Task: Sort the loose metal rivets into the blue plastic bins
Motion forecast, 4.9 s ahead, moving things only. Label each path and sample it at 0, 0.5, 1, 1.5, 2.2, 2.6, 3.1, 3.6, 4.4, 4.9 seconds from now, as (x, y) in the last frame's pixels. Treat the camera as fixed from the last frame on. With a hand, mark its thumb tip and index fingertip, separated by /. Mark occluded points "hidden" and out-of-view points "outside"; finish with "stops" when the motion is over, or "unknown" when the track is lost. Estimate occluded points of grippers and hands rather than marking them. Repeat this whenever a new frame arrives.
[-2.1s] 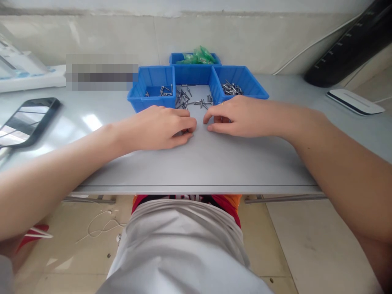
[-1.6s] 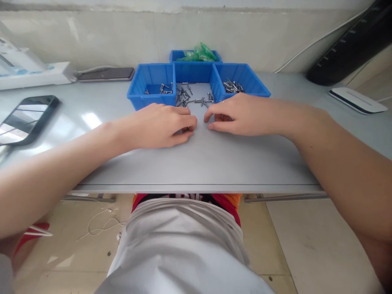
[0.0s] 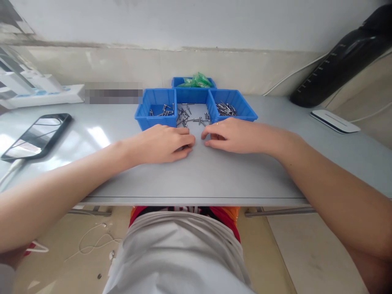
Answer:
left hand: (188, 150)/(189, 148) (188, 150)/(189, 148) (188, 150)/(189, 148) (187, 147)/(186, 148) (187, 148)/(186, 150) (188, 148)/(187, 149) (188, 147)/(186, 146) (186, 146)/(181, 148) stops
right hand: (209, 143)/(206, 145) (209, 143)/(205, 145) (208, 143)/(206, 145) (206, 142)/(201, 141) (200, 141)/(203, 146) (199, 142)/(203, 147) stops

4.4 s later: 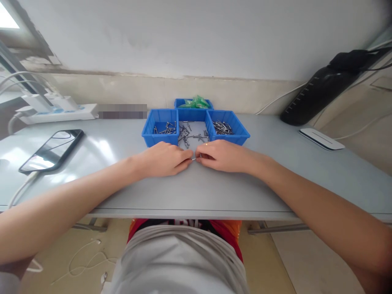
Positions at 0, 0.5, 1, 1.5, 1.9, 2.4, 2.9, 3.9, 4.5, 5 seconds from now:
right hand: (200, 159)/(204, 162) (201, 160)/(205, 163) (196, 157)/(206, 163) (195, 157)/(203, 164) (197, 152)/(192, 152) (195, 157)/(202, 166) (198, 157)/(193, 158) (195, 159)/(197, 163) stops

